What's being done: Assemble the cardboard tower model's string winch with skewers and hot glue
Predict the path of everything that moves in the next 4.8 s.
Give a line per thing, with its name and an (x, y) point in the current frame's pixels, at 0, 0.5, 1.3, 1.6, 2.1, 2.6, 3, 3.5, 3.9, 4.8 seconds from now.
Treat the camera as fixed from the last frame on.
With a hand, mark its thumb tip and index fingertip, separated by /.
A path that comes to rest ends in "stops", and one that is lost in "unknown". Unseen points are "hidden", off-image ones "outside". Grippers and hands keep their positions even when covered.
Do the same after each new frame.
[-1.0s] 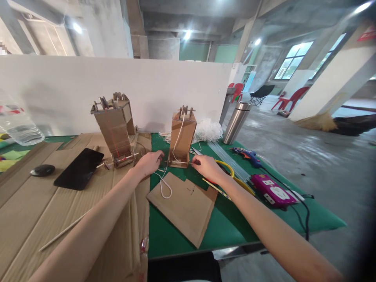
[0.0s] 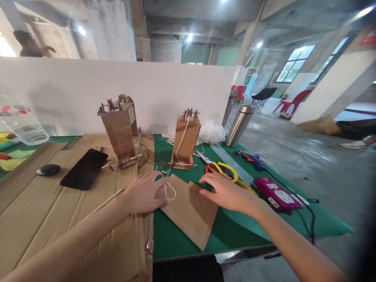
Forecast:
notched flat cardboard piece: (189, 210) (189, 209) (190, 214) (189, 216) (188, 220) (188, 220) (188, 220) (188, 220) (188, 220) (191, 220)
yellow patterned pencil: (223, 194) (224, 195) (241, 169) (219, 166) (210, 167) (203, 174) (204, 173) (206, 173) (208, 170) (228, 168)
left hand: (168, 199)/(171, 181) (157, 180)/(165, 174) (176, 200)/(179, 183) (173, 200)/(180, 184) (165, 178)/(163, 178) (110, 172)/(108, 159) (118, 170)/(120, 166) (127, 172)/(132, 167) (136, 166)/(141, 161) (190, 214)/(187, 184)
right hand: (202, 187)/(201, 185) (226, 201)/(221, 195) (225, 165)/(221, 169) (207, 155)/(205, 159) (202, 156)/(196, 166) (187, 167)/(183, 182) (184, 169)/(181, 186) (183, 171)/(180, 189) (186, 167)/(183, 187) (199, 165)/(200, 177)

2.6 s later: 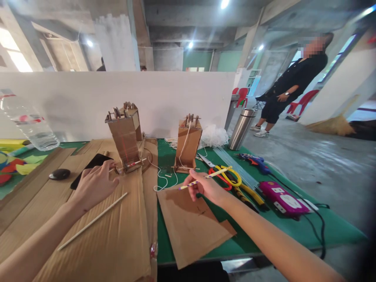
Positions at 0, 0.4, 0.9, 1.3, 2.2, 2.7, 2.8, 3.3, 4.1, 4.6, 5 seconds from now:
notched flat cardboard piece: (191, 224) (191, 224) (191, 224) (191, 224) (195, 223) (195, 227) (195, 226) (194, 226) (216, 225) (222, 224) (211, 226)
yellow patterned pencil: (206, 177) (207, 177) (209, 177) (211, 174) (231, 172) (261, 198) (267, 202) (269, 224) (258, 215) (262, 215) (235, 227)
left hand: (117, 175)/(114, 163) (124, 173)/(126, 169) (132, 176)/(137, 171) (141, 170)/(145, 165) (194, 217)/(190, 188) (195, 224)/(193, 190) (195, 221)/(193, 190) (191, 215)/(190, 188) (178, 190)/(181, 190) (170, 191)/(167, 196) (168, 186)/(172, 183)
right hand: (190, 170)/(186, 186) (187, 173)/(184, 189) (186, 175)/(184, 192) (189, 171)/(186, 191) (202, 168)/(203, 181) (226, 185)/(225, 199) (226, 186)/(225, 199) (220, 195)/(216, 198) (218, 196)/(212, 195) (225, 195)/(218, 193) (213, 197)/(210, 195)

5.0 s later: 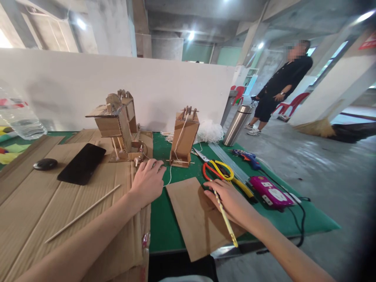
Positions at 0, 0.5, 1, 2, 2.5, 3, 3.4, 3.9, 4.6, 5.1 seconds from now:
yellow patterned pencil: (225, 218) (208, 163) (195, 174) (194, 175) (194, 175) (196, 174) (194, 175) (197, 173) stops
left hand: (161, 179)/(166, 176) (166, 187)/(170, 187) (165, 185)/(169, 188) (165, 189)/(167, 189) stops
right hand: (206, 190)/(203, 188) (174, 166)/(177, 184) (169, 175)/(178, 186) (169, 176)/(176, 186) (169, 175)/(177, 186) (170, 174)/(178, 185) (170, 174)/(178, 185) (172, 173)/(179, 184) (173, 173)/(181, 183) (175, 173)/(182, 182)

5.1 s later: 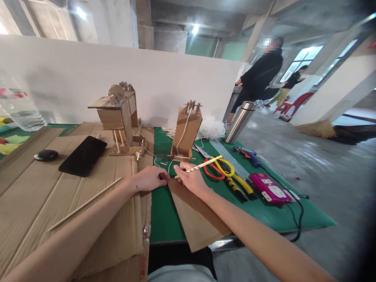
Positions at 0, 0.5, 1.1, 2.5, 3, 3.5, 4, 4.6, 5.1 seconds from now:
right hand: (176, 167)/(183, 177) (175, 165)/(183, 176) (174, 166)/(182, 176) (177, 165)/(186, 174) (177, 167)/(186, 175) (174, 169)/(184, 178) (176, 161)/(175, 176) stops

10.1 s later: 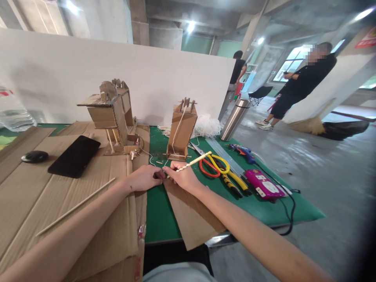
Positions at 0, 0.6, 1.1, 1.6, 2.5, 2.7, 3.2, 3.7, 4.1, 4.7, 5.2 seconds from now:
right hand: (164, 169)/(173, 176) (166, 167)/(175, 175) (168, 167)/(176, 175) (169, 166)/(177, 174) (171, 167)/(179, 174) (172, 167)/(179, 174) (172, 168)/(180, 174) (172, 170)/(179, 176) (170, 172)/(178, 178) (169, 172)/(177, 179) (168, 163)/(170, 177)

